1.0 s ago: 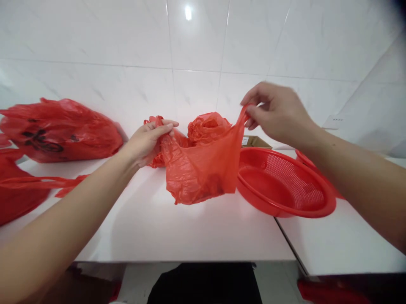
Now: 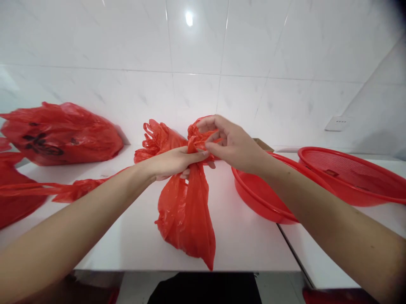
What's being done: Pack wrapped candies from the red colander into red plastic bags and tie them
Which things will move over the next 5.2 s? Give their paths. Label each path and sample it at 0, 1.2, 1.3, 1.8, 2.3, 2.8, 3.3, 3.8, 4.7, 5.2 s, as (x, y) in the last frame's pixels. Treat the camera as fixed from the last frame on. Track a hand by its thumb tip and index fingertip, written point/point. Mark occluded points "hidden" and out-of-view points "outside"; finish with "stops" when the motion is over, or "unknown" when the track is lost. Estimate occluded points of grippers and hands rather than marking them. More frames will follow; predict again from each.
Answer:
red plastic bag of candies: hidden (182, 189) (186, 192) (184, 200) (189, 196) (192, 193) (192, 193) (192, 190) (200, 194) (197, 194)
left hand: (213, 152)/(213, 167) (192, 169)/(195, 173) (176, 172)/(176, 181) (167, 175)/(172, 184) (177, 178)/(171, 191) (182, 178)/(181, 180) (175, 180)/(174, 182) (167, 171)/(160, 184) (192, 192)/(189, 189) (183, 180)/(182, 188)
right hand: (206, 147)/(196, 132) (206, 170)/(208, 181) (213, 176)/(217, 187) (202, 191)/(208, 191) (213, 191)/(212, 190) (201, 184)/(207, 184) (212, 181)/(210, 181) (214, 179)/(211, 178) (200, 186)/(198, 184) (210, 174)/(208, 183)

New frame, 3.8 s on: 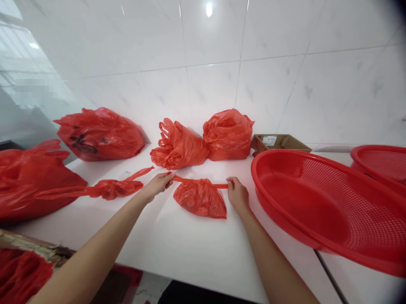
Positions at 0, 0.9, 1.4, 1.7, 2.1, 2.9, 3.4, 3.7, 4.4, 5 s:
red plastic bag of candies: (200, 198) (207, 204) (205, 202) (206, 203) (209, 208) (98, 207) (95, 196) (111, 167) (122, 169) (128, 167)
small knotted red plastic bag: (114, 188) (114, 188) (114, 188) (114, 188) (114, 188) (114, 188) (125, 177) (135, 154) (142, 160) (143, 161)
left hand: (178, 171)/(171, 184) (203, 196)/(201, 191) (194, 181)/(194, 190) (184, 173)/(184, 172) (212, 194)/(215, 191) (91, 194)/(94, 193) (102, 179)/(108, 177) (114, 152)/(119, 151) (128, 148)/(134, 150) (205, 192)/(211, 194)
right hand: (230, 182)/(226, 180) (213, 189)/(211, 188) (225, 177)/(223, 186) (228, 178)/(225, 186) (237, 173)/(230, 176) (225, 182)/(224, 184) (223, 184)/(223, 187) (223, 184)/(223, 186) (222, 183)/(221, 187) (213, 193)/(209, 197)

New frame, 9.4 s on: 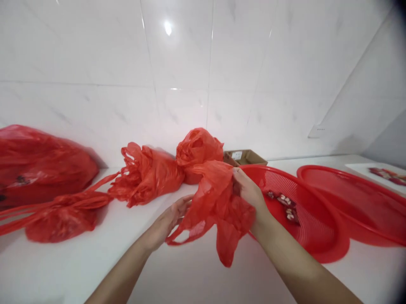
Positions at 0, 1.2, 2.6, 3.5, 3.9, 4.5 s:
thin red plastic bag: (219, 207) (172, 248) (219, 253) (194, 265) (201, 267) (218, 265)
small dark red candy: (247, 194) (247, 194) (247, 194) (247, 194) (247, 194) (238, 198)
left hand: (181, 202)/(199, 200) (135, 239)/(130, 244) (177, 267)/(180, 262) (173, 257)/(179, 249) (163, 264)/(169, 240) (191, 232)/(195, 229)
right hand: (231, 169)/(228, 175) (213, 248)/(209, 254) (217, 264)/(203, 274) (198, 300)/(185, 263) (230, 292)/(211, 261) (249, 205)/(240, 203)

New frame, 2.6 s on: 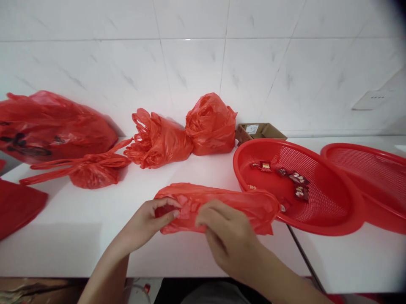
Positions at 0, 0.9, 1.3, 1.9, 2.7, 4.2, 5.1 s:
thin red plastic bag: (216, 209) (196, 217) (201, 219) (216, 220) (218, 223) (212, 216) (208, 216)
red candy with gold lettering: (252, 187) (252, 187) (252, 187) (245, 189) (231, 191) (204, 210) (204, 210)
small dark red candy: (254, 165) (254, 165) (254, 165) (243, 168) (225, 172) (207, 201) (207, 201)
red candy with round logo: (282, 207) (282, 207) (282, 207) (282, 207) hidden hidden (193, 215)
left hand: (178, 214)/(182, 212) (179, 210)/(184, 205) (170, 213)/(176, 197) (195, 192)/(199, 191) (187, 198)/(189, 193) (193, 200)/(188, 201) (190, 191)/(191, 193)
right hand: (211, 216)/(198, 221) (198, 240)/(189, 215) (223, 239)/(210, 216) (255, 177)/(246, 175) (223, 175)/(221, 171) unknown

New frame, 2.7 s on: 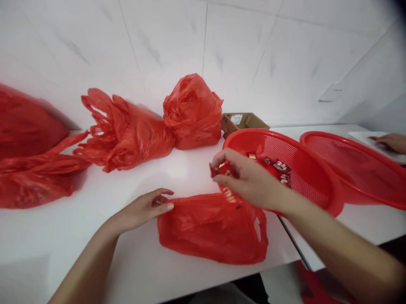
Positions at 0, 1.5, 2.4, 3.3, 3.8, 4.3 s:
thin red plastic bag: (211, 228) (205, 218) (201, 220) (203, 220) stops
red candy with gold lettering: (228, 193) (195, 219) stops
small dark red candy: (217, 170) (197, 203) stops
shiny red and gold candy: (252, 157) (252, 157) (249, 159) (184, 243) stops
small dark brown candy: (266, 161) (266, 161) hidden (210, 206) (208, 216) (208, 216)
long maroon candy with white label: (281, 166) (281, 166) hidden hidden hidden (294, 186)
left hand: (172, 206)/(174, 197) (179, 207)/(174, 208) (175, 196)/(177, 198) (174, 194)/(176, 196) stops

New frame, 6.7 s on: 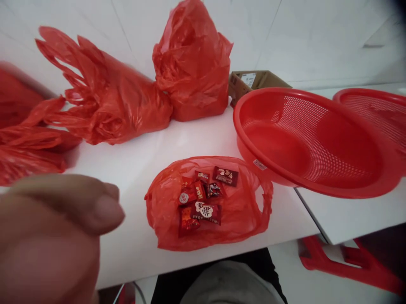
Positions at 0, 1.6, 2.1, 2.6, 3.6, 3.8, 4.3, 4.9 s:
thin red plastic bag: (208, 203) (208, 203) (208, 197) (194, 200) (207, 199) (196, 189) (191, 173) (187, 192)

